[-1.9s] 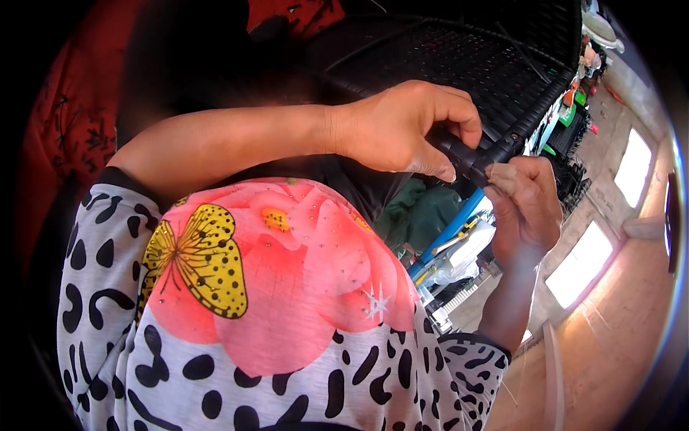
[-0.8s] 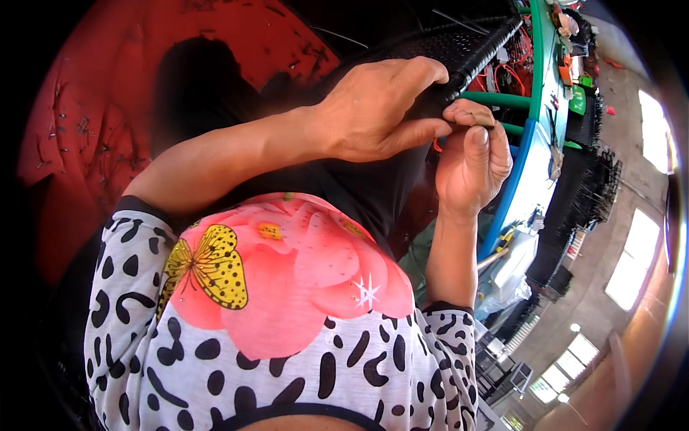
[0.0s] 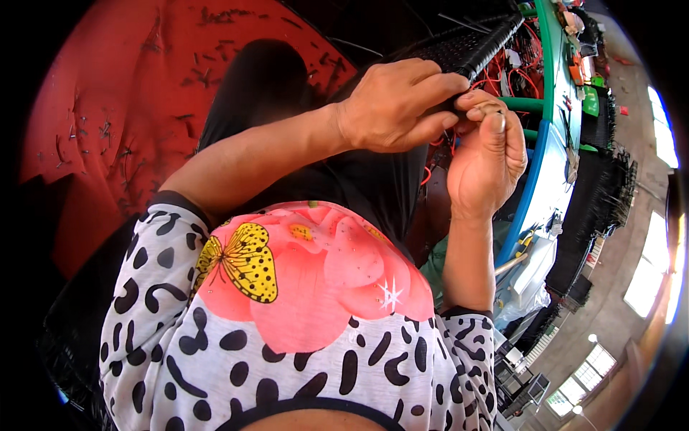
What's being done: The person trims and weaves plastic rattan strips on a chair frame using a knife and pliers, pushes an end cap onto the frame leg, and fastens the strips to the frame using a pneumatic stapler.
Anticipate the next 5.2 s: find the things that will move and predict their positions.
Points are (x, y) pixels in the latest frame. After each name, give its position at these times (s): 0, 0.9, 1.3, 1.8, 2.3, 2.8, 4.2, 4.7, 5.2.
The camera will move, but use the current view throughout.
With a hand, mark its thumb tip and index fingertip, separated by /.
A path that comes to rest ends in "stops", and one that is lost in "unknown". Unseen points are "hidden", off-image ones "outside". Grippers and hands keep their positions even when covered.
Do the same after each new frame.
black woven rattan chair: (452, 45) (422, 61) (411, 53) (423, 56) (421, 55) (430, 60) (444, 67) stops
short black rattan strip: hidden (479, 130) (474, 147) (490, 136) (506, 137) (486, 124) (505, 144) (495, 142) (497, 142)
left hand: (449, 119)/(461, 75) (477, 144)/(491, 113) (473, 155)/(490, 116) (477, 150)/(494, 106) (473, 147)/(473, 77) (462, 165)/(460, 113) (480, 165)/(492, 141) (480, 163)/(492, 141) (482, 157)/(493, 140)
right hand: (496, 110)/(474, 108) (522, 106)/(515, 134) (512, 112)/(519, 150) (522, 118)/(507, 125) (545, 152)/(512, 113) (486, 134)/(489, 123) (517, 153)/(504, 136) (510, 142)/(500, 133) (507, 151)/(502, 132)

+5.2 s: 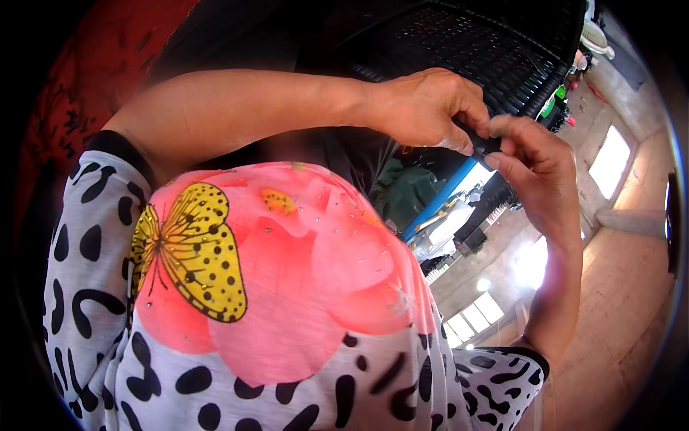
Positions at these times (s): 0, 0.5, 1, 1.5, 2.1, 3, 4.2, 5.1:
black woven rattan chair: (474, 52) (472, 53) (479, 59) (480, 61) (487, 58) (507, 10) (502, 75) (516, 52)
left hand: (465, 148)/(479, 136) (466, 150)/(483, 132) (462, 148)/(480, 132) (457, 154)/(477, 133) (459, 140)/(473, 130) (446, 134)/(471, 112) (432, 107)/(479, 110) (432, 83)/(477, 83)
right hand: (492, 157)/(497, 141) (489, 151)/(497, 145) (526, 160)/(508, 155) (492, 143)/(491, 160) (488, 131)/(483, 142) (454, 133)/(463, 135) (432, 113)/(462, 116) (424, 91)/(466, 91)

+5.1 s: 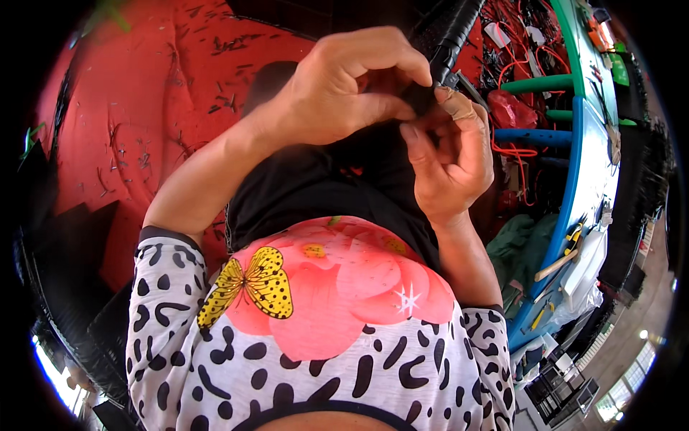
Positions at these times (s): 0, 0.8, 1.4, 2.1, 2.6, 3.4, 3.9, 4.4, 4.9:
black woven rattan chair: (431, 27) (460, 43) (476, 62) (487, 58) (480, 56) (455, 56) (425, 55) (429, 65) (368, 55)
left hand: (402, 110)/(423, 81) (429, 132)/(418, 108) (472, 161)/(470, 129) (470, 149)/(478, 138) (480, 146)/(484, 110) (386, 102)/(383, 122) (364, 119)/(365, 129) (322, 104)/(325, 105) (218, 69)/(210, 86)
right hand: (408, 121)/(438, 95) (448, 91)/(450, 100) (480, 119)/(493, 137) (478, 122)/(483, 131) (501, 82)/(484, 114) outside/(510, 3) outside/(466, 5) outside (394, 2)/(388, 1)

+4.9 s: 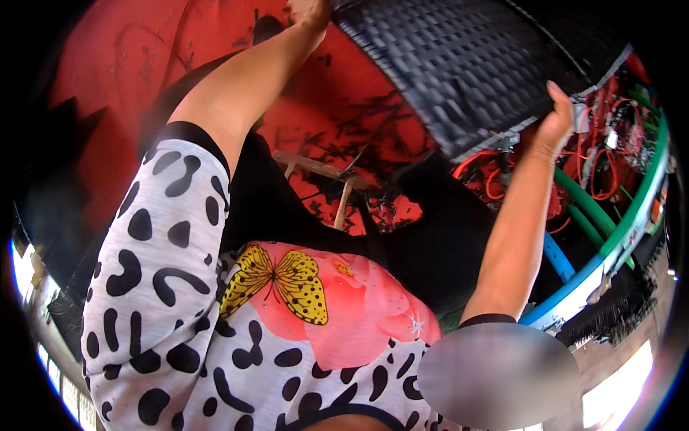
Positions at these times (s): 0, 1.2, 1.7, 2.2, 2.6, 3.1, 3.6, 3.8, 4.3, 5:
black woven rattan chair: (474, 65) (339, 72) (396, 40) (409, 27) (448, 8) stops
metal knife: hidden hidden hidden hidden (487, 342) (487, 342) hidden hidden hidden (511, 311)
left hand: outside (331, 88)/(325, 75) (370, 84)/(368, 73) (409, 102)/(416, 89) (370, 117)/(386, 107) (380, 131)/(389, 117) (366, 121)/(367, 111) (367, 123)/(374, 114) (371, 129)/(379, 121) (386, 146)/(384, 138)

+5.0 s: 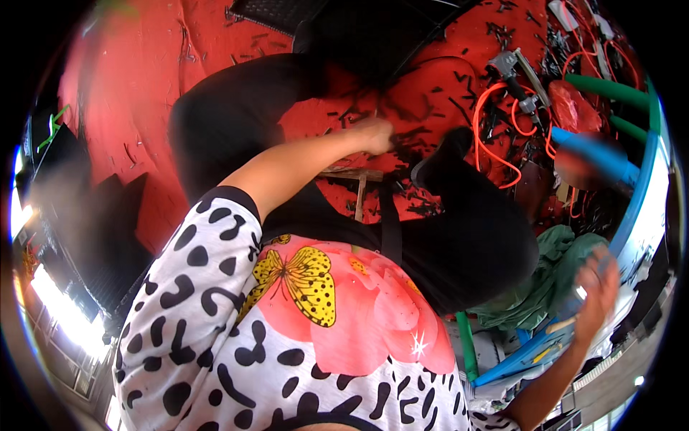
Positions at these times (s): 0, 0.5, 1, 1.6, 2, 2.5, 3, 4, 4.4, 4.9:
metal knife: (581, 293) (393, 139) (378, 144) (381, 138) (384, 138) (372, 127) (377, 164) (368, 169) (349, 168) (345, 175)
long black rattan strip: hidden (368, 148) (368, 148) (368, 148) (368, 148) hidden hidden (376, 133) (371, 140) (370, 141)
left hand: (386, 142)/(383, 134) (344, 132)/(337, 126) (359, 106)/(352, 115) (361, 105)/(350, 114) (360, 106)/(351, 115) (374, 121)/(382, 128) (375, 122)/(382, 130) (373, 118)/(373, 129) (371, 113)/(374, 126) (370, 108)/(372, 125)
right hand: (588, 269)/(594, 245) (403, 155)/(392, 130) (383, 158)/(380, 130) (388, 151)/(381, 126) (393, 148)/(380, 126) (382, 151)/(376, 124) (383, 106)/(385, 113) (378, 110)/(386, 112) (377, 110)/(385, 111) (383, 104)/(383, 109)

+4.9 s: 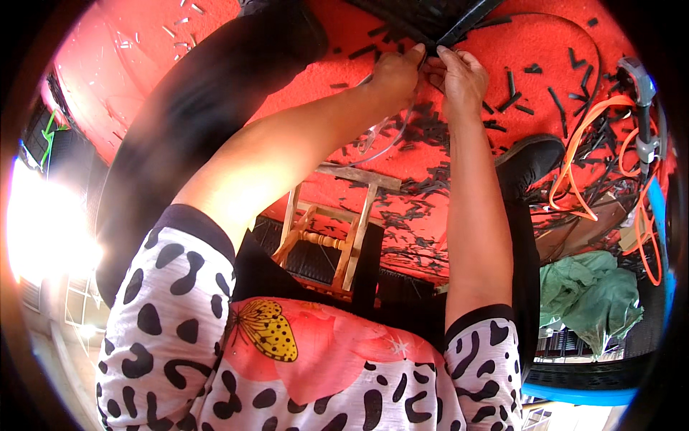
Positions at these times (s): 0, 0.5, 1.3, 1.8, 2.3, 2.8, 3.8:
metal knife: (372, 131) (384, 126) (374, 124) (368, 122) (387, 107) (377, 103) hidden
grey pneumatic stapler with orange hose: (641, 106) (641, 106) (641, 106) (641, 106) (641, 106) (640, 95) (531, 151)
long black rattan strip: (410, 110) (410, 117) (409, 118) (413, 116) (427, 126) (410, 111) (410, 102)
left hand: (420, 43)/(420, 68) (426, 39)/(427, 68) (424, 34)/(417, 63) (422, 41)/(412, 64) (427, 27)/(416, 64) (409, 39)/(394, 72) (427, 38)/(409, 62)
right hand: (440, 43)/(440, 49) (438, 46)/(443, 53) (436, 50)/(444, 49) (434, 47)/(439, 48) (475, 41)/(490, 45) unknown

